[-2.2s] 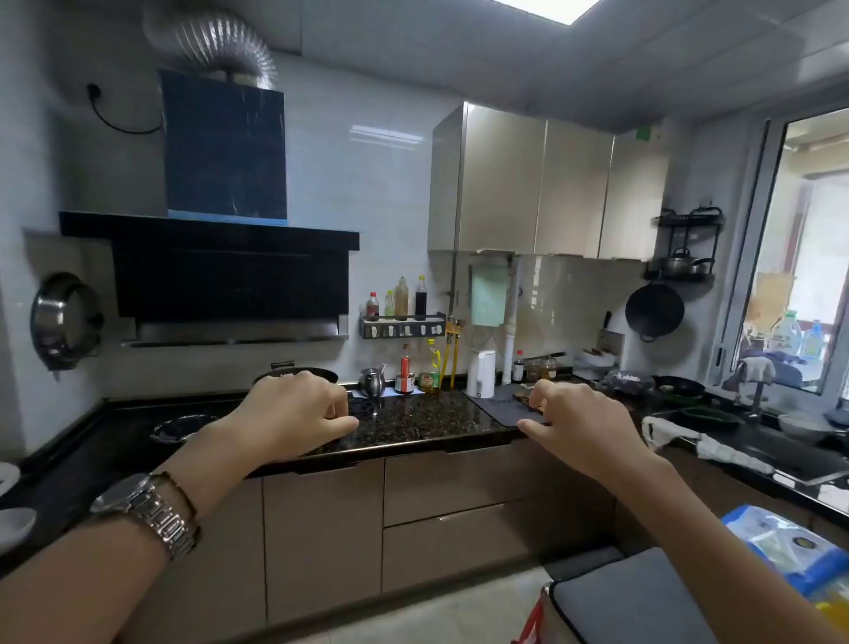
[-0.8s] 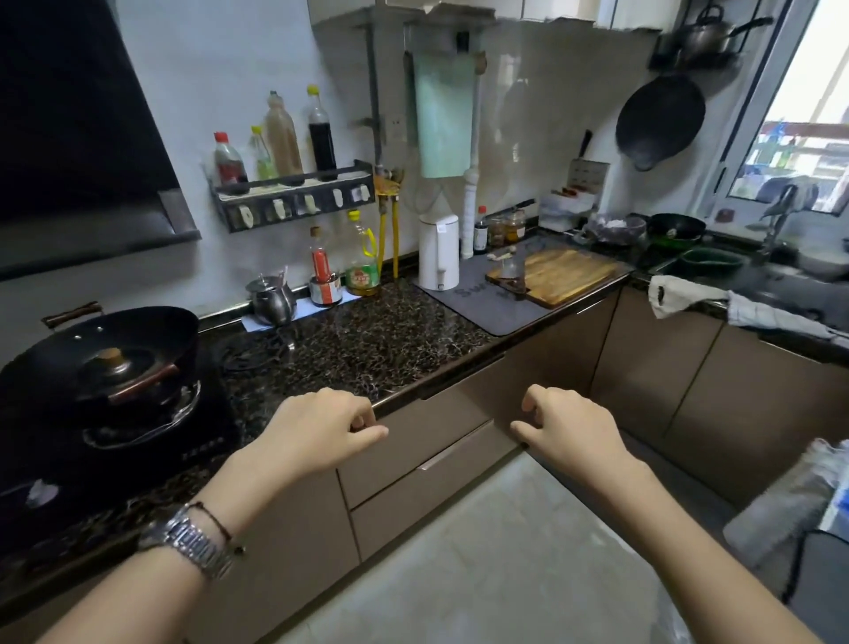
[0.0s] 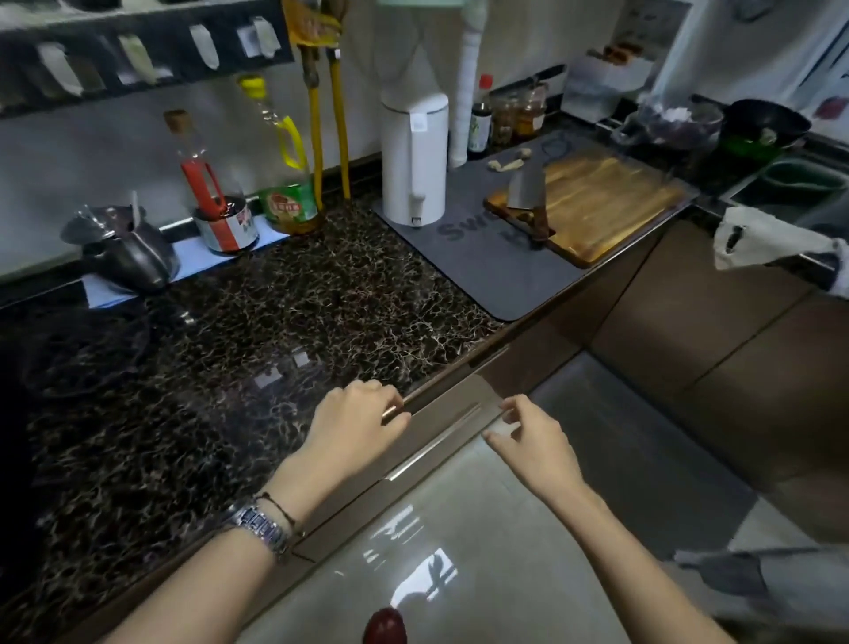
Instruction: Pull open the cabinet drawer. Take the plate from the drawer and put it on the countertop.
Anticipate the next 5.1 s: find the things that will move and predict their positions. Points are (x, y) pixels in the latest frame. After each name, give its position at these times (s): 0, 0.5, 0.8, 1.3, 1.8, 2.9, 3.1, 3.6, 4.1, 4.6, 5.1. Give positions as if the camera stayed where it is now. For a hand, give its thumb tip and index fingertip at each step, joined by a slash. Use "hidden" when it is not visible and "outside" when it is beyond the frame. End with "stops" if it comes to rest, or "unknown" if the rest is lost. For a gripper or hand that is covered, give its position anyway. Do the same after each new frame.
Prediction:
cabinet drawer with wire dish rack: (418, 428) (418, 428) (418, 428) (430, 423) (431, 422) (441, 440) (445, 444) (452, 463) (455, 468) (465, 476) (476, 498)
left hand: (411, 407)/(401, 397) (448, 399)/(434, 377) (439, 412)/(427, 382) (425, 419)/(425, 379) (430, 419)/(426, 380) (437, 444)/(422, 385) (455, 458)/(425, 384) (473, 478)/(467, 457) (499, 514)/(499, 497) (543, 570)/(538, 547) (567, 601)/(566, 579)
right hand: (486, 428)/(499, 404) (465, 403)/(479, 369) (455, 397)/(479, 362) (439, 388)/(483, 356) (439, 387)/(485, 352) (458, 413)/(489, 374) (471, 426)/(495, 387) (507, 447)/(519, 422) (545, 462)/(545, 445) (588, 505)/(588, 486) (615, 533)/(616, 512)

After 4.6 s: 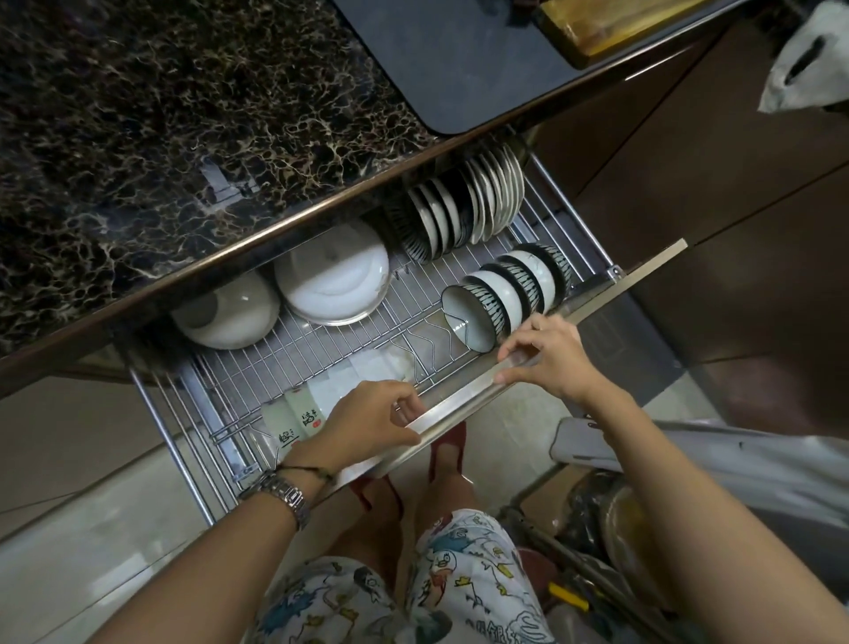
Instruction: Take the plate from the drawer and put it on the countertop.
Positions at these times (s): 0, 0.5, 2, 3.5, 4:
cabinet drawer with wire dish rack: (385, 332) (395, 354) (403, 360) stops
blue and white striped plate: (414, 227) (414, 227) (446, 211) (454, 248) (436, 195)
left hand: (420, 441)/(419, 418) (437, 473)/(442, 452) (445, 242)/(428, 241) (479, 277)/(461, 260) (389, 257)/(325, 247)
right hand: (490, 379)/(497, 359) (512, 411)/(521, 390) (490, 201)/(472, 183) (433, 245)/(416, 234) (454, 144)/(414, 118)

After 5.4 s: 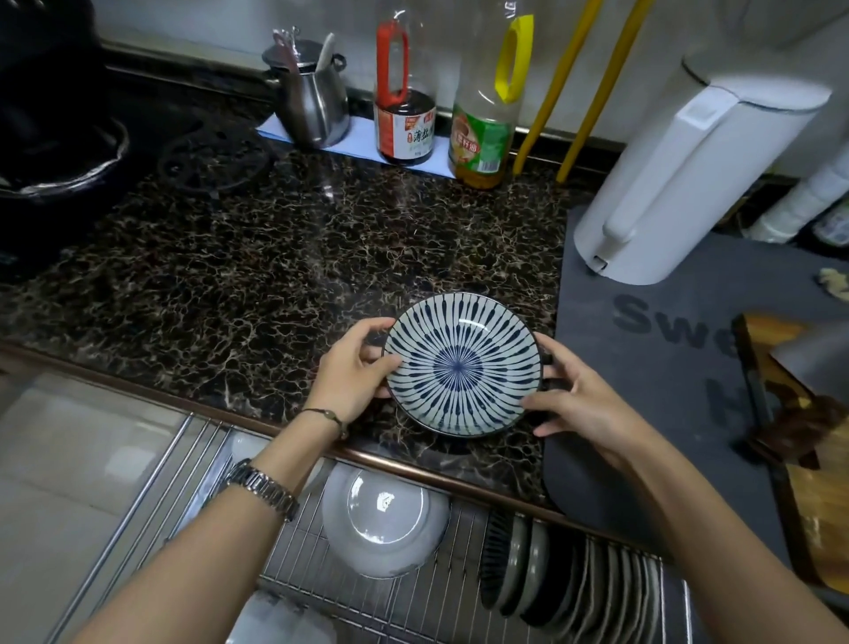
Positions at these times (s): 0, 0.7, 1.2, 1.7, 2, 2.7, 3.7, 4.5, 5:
blue and white striped plate: (504, 562) (504, 562) (504, 562) (515, 550) (515, 549) (501, 627) outside (305, 426) (262, 307)
left hand: (400, 356)/(396, 322) (396, 359)/(385, 335) (507, 606)/(502, 599) (509, 587)/(503, 567) (508, 586)/(505, 565) outside outside (200, 432)/(219, 373) (194, 289)/(216, 251)
right hand: (515, 401)/(524, 332) (539, 417)/(551, 375) (613, 622)/(610, 599) (596, 622)/(585, 591) (581, 624)/(569, 576) (506, 613)/(510, 551) outside/(521, 638) (377, 476)/(395, 372) (298, 365)/(334, 294)

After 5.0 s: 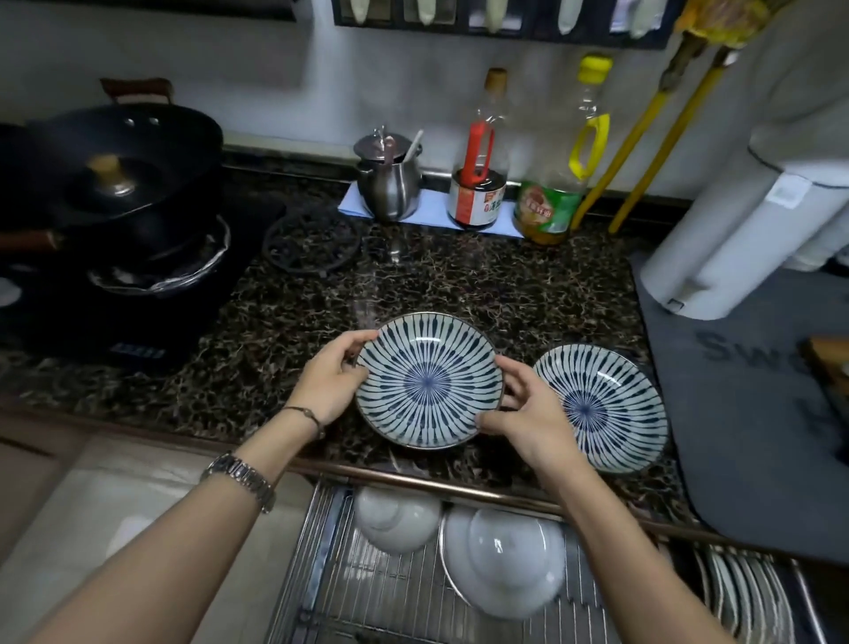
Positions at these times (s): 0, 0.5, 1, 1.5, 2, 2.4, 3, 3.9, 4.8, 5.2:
blue and white striped plate: (637, 579) (637, 579) (637, 579) (637, 579) (637, 579) (637, 579) (637, 572) (659, 614) outside outside
left hand: (363, 369)/(382, 335) (360, 366)/(374, 335) (368, 364)/(379, 331) (367, 380)/(360, 369) (479, 572)/(468, 562) (666, 643)/(648, 636) (680, 625)/(667, 613) outside outside outside
right hand: (475, 429)/(488, 362) (457, 414)/(471, 360) (463, 413)/(477, 359) (492, 427)/(495, 412) (634, 547)/(632, 532) (789, 617)/(787, 604) (753, 626)/(738, 597) (706, 613)/(692, 576) outside/(679, 619) outside/(720, 618)

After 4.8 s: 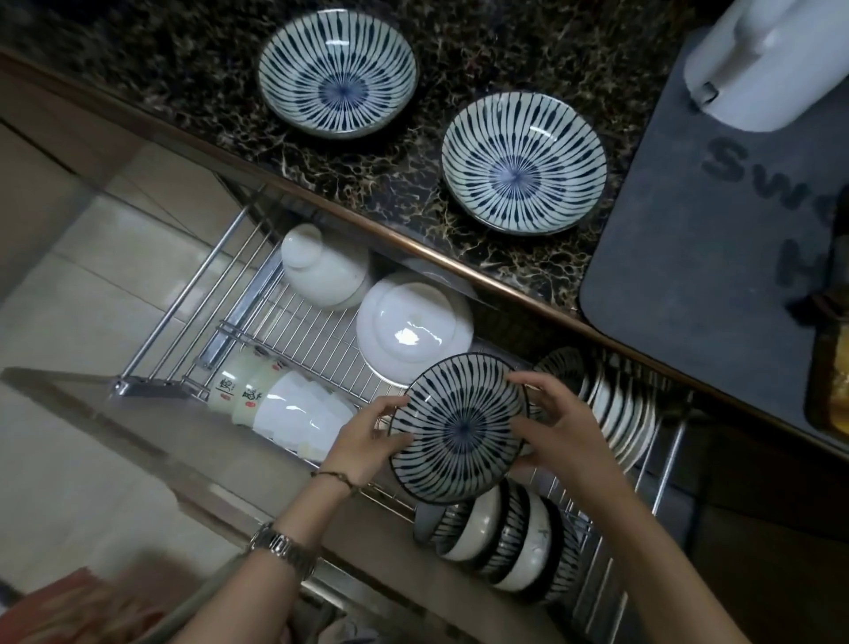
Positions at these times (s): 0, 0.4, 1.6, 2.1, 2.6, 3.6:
blue and white striped plate: (459, 428) (426, 388) (184, 96) (186, 34) (232, 54) (228, 43)
left hand: (411, 440)/(413, 403) (364, 407)/(369, 348) (6, 32)/outside outside outside outside
right hand: (509, 420)/(503, 379) (504, 411)/(502, 338) (176, 91)/outside (158, 21)/outside (200, 38)/outside (196, 0)/outside

